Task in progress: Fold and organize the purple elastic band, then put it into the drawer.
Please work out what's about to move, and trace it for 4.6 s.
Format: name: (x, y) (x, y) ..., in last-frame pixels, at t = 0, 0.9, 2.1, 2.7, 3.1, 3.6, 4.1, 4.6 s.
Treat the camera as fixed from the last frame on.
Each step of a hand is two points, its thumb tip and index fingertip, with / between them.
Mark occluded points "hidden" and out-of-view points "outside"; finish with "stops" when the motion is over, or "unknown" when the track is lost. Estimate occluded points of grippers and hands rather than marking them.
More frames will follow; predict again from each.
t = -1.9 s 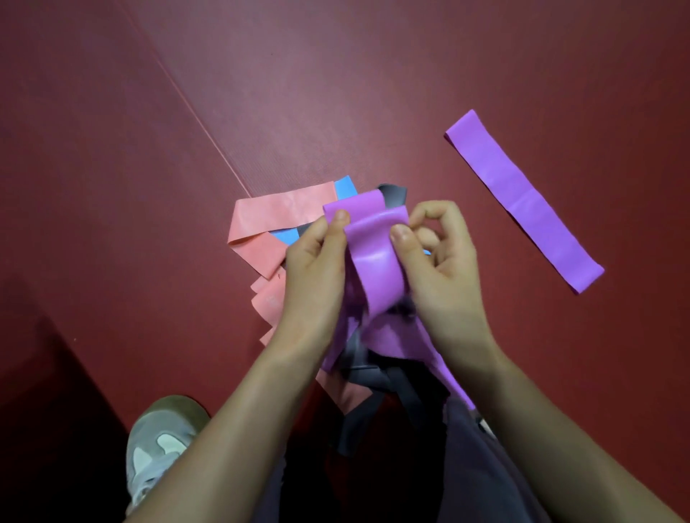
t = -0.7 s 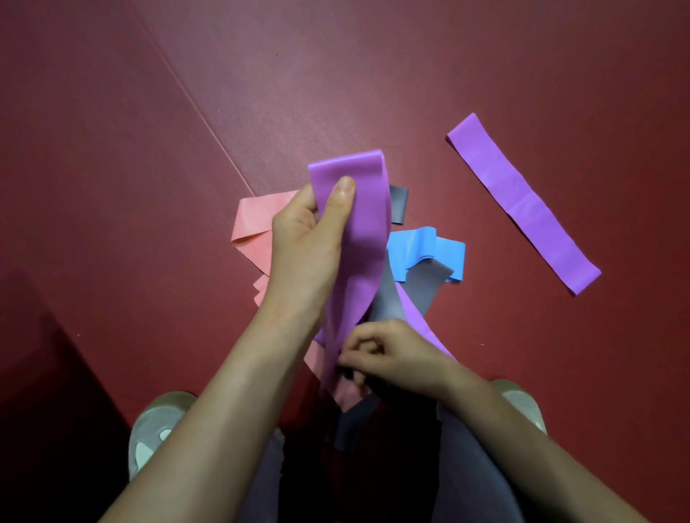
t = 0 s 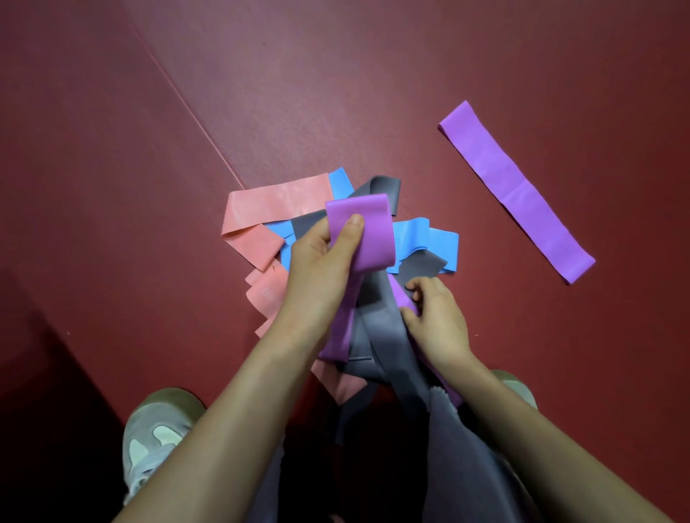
purple elastic band bundle: (361, 253) (336, 256) (345, 263) (351, 247) (375, 249) (410, 242) (378, 252) (442, 218)
single purple elastic band: (516, 193) (516, 193) (516, 193) (516, 193) (507, 183) (504, 188) (438, 220) hidden
left hand: (359, 215)/(378, 220) (328, 213)/(348, 215) (335, 199)/(349, 197) (343, 197)/(359, 198) (368, 209)/(383, 213) (401, 216)/(417, 222) (380, 216)/(396, 207) (419, 129)/(471, 83)
right hand: (403, 307)/(405, 292) (409, 252)/(401, 245) (344, 287)/(352, 247) (407, 272)/(392, 259) (515, 188)/(531, 158) (493, 167)/(505, 188) (431, 245)/(431, 194) (443, 269)/(494, 147)

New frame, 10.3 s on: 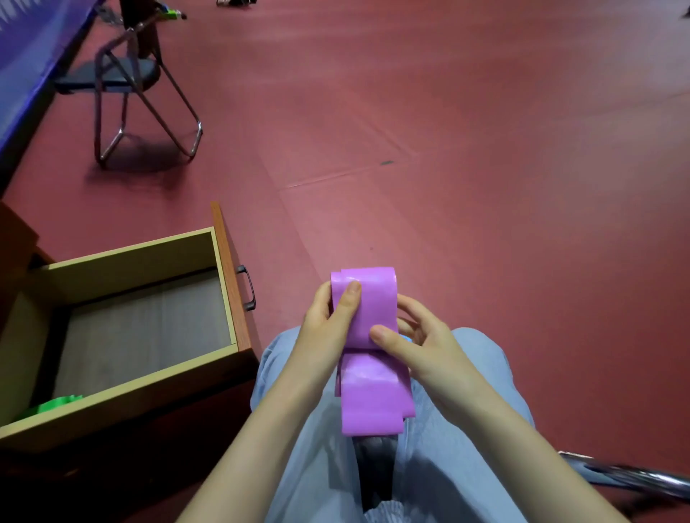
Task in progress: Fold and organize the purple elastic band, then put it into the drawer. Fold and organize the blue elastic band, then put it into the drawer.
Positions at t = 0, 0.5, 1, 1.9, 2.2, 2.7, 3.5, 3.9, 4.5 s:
purple elastic band bundle: (370, 340) (370, 331) (379, 337) (98, 305) (67, 321) (35, 369) (15, 358) (29, 333) hidden
left hand: (357, 281)/(367, 284) (344, 296)/(381, 327) (365, 333)/(376, 327) (158, 327)/(154, 315) (75, 348)/(55, 341) (56, 380)/(43, 371) (78, 365)/(60, 361) (221, 293)/(233, 282) (347, 297)/(351, 291)
right hand: (365, 330)/(368, 293) (374, 342)/(379, 293) (418, 350)/(390, 282) (158, 326)/(158, 309) (98, 333)/(101, 322) (44, 384)/(48, 381) (101, 348)/(102, 345) (220, 284)/(204, 282) (385, 293)/(377, 286)

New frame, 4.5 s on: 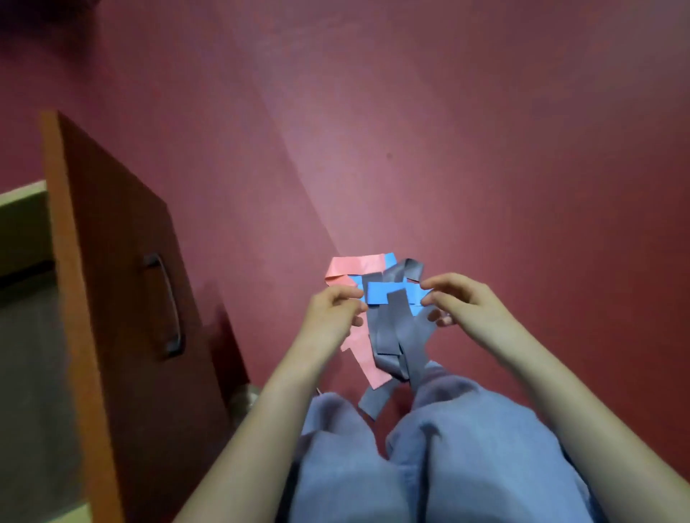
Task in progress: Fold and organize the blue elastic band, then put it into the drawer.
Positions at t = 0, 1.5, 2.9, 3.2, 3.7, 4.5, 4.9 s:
blue elastic band bundle: (392, 293) (373, 307) (378, 311) (385, 305) (378, 302) (391, 292) (378, 290)
left hand: (359, 306)/(366, 297) (367, 282)/(379, 284) (376, 288)/(386, 290) (382, 286)/(392, 288) (373, 283)/(384, 284) (385, 271)/(400, 274) (371, 267)/(384, 267)
right hand: (430, 296)/(418, 290) (372, 290)/(367, 286) (383, 302)/(376, 297) (450, 305)/(447, 291) (432, 285)/(435, 286) (392, 275)/(397, 278) (386, 311)/(397, 322)

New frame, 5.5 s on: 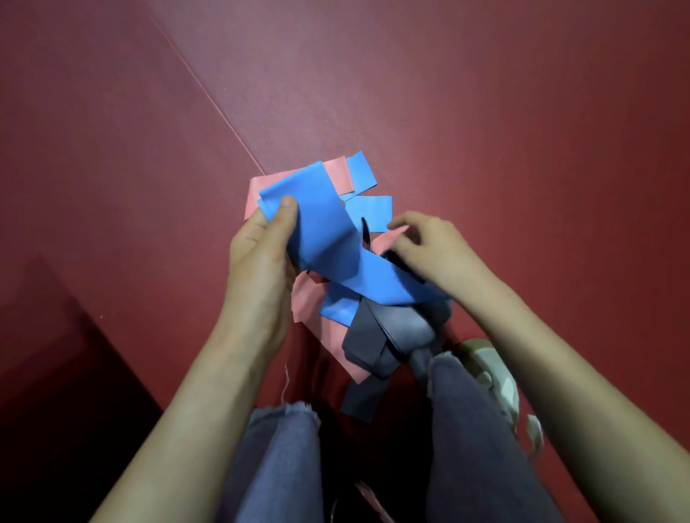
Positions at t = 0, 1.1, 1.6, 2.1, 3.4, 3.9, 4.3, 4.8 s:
left hand: (297, 197)/(322, 188) (297, 213)/(322, 204) (298, 216)/(323, 209) (308, 223)/(331, 201) unknown
right hand: (400, 234)/(387, 220) (372, 209)/(353, 179) (367, 204)/(368, 201) (323, 208)/(336, 187) unknown

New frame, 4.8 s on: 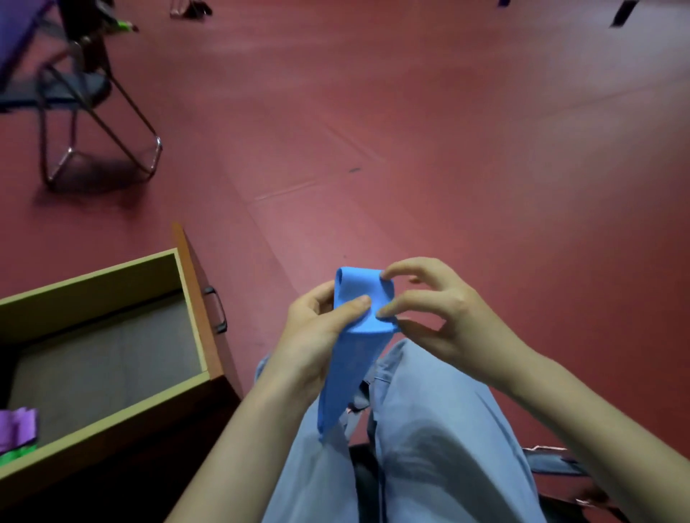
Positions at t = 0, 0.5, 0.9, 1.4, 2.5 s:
blue elastic band bundle: (359, 329) (377, 367) (388, 336) (356, 389) (374, 376)
left hand: (368, 301)/(376, 284) (384, 305)/(386, 282) (373, 306)/(390, 341) (370, 335)/(390, 332) (376, 336)/(395, 341)
right hand: (394, 314)/(376, 309) (388, 338)/(374, 315) (401, 305)/(400, 282) (385, 359)/(358, 352) (373, 348)/(368, 324)

